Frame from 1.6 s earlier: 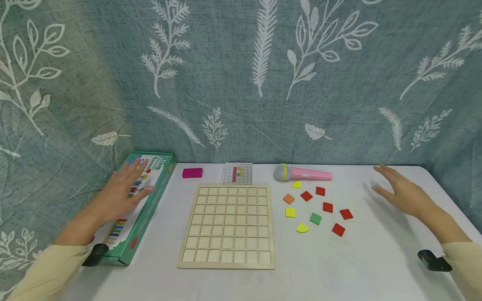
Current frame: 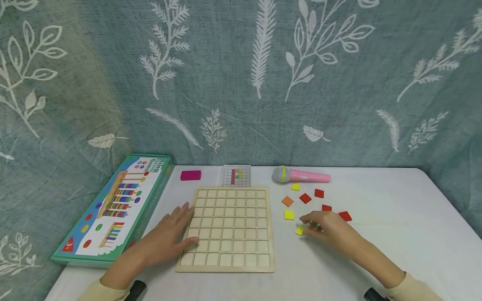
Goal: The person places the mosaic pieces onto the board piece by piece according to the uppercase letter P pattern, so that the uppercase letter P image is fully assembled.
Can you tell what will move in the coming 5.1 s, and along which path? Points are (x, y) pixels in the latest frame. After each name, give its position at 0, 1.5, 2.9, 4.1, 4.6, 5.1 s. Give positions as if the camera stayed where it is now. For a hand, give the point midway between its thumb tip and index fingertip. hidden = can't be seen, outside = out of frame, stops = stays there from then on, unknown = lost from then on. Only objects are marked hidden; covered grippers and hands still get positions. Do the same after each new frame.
yellow quarter-circle tile: (300, 231) (289, 212) (242, 202) stops
left hand: (189, 220) (188, 239) unknown
right hand: (292, 225) (276, 211) (228, 193) (225, 197) (248, 190) (272, 197)

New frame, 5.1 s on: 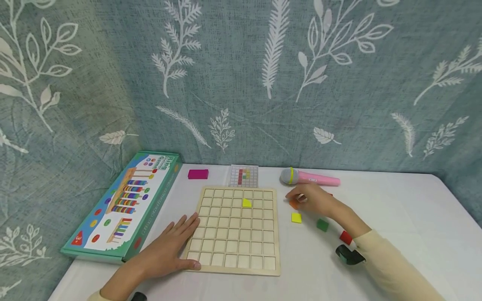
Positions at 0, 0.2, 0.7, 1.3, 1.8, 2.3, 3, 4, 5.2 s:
orange square tile: (294, 204) (295, 207) (296, 208) (281, 201) (253, 198) (238, 201) stops
right hand: (280, 200) (280, 203) (280, 204) (265, 196) (239, 192) (226, 194) (225, 197) (237, 199) (299, 199)

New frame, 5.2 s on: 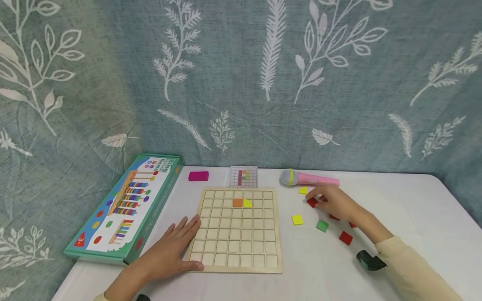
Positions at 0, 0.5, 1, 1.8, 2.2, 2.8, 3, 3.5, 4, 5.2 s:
red square tile: (312, 202) (313, 203) (302, 202) (257, 202) (240, 203) (225, 201) stops
right hand: (299, 200) (298, 201) (287, 197) (245, 196) (227, 197) (213, 196) (213, 197) (215, 198) (219, 193) (301, 190)

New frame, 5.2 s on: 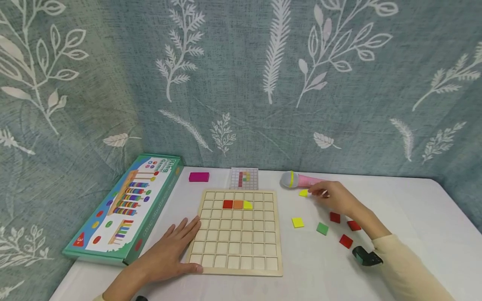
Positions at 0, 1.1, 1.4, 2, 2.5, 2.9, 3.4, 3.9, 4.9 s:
red square tile: hidden (326, 203) (326, 203) (313, 201) (281, 202) (255, 205) (231, 211) (226, 214) (226, 213)
right hand: (301, 194) (309, 198) (309, 199) (296, 193) (265, 195) (238, 199) (215, 205) (211, 208) (221, 205)

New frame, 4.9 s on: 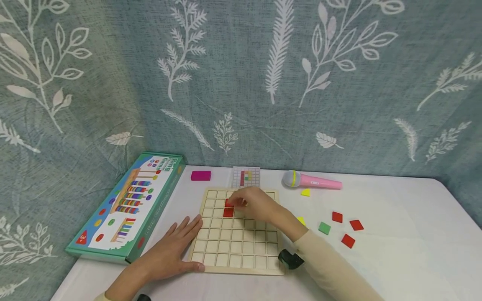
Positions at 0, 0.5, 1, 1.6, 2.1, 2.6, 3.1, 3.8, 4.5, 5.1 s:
red square tile: (337, 217) (337, 217) (337, 217) (338, 217) (332, 215) (306, 211) (279, 213) (234, 220) (227, 222) (226, 223)
right hand: (223, 205) (270, 199) (310, 207) (322, 214) (316, 210) (292, 205) (265, 207) (221, 215) (215, 215) (214, 216)

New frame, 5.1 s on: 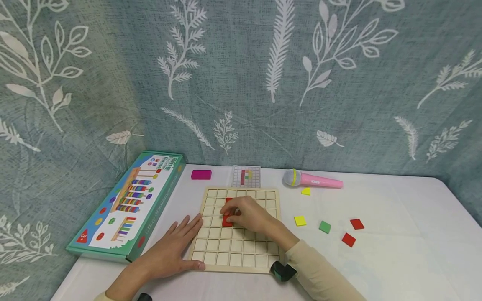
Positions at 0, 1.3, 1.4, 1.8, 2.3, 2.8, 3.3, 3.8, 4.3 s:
red square tile: (357, 224) (357, 224) (357, 224) (357, 224) (357, 223) (355, 224) (353, 224) (343, 219) (310, 215)
right hand: (215, 215) (258, 207) (269, 206) (306, 210) (336, 220) (338, 221) (335, 221) (324, 212) (294, 207)

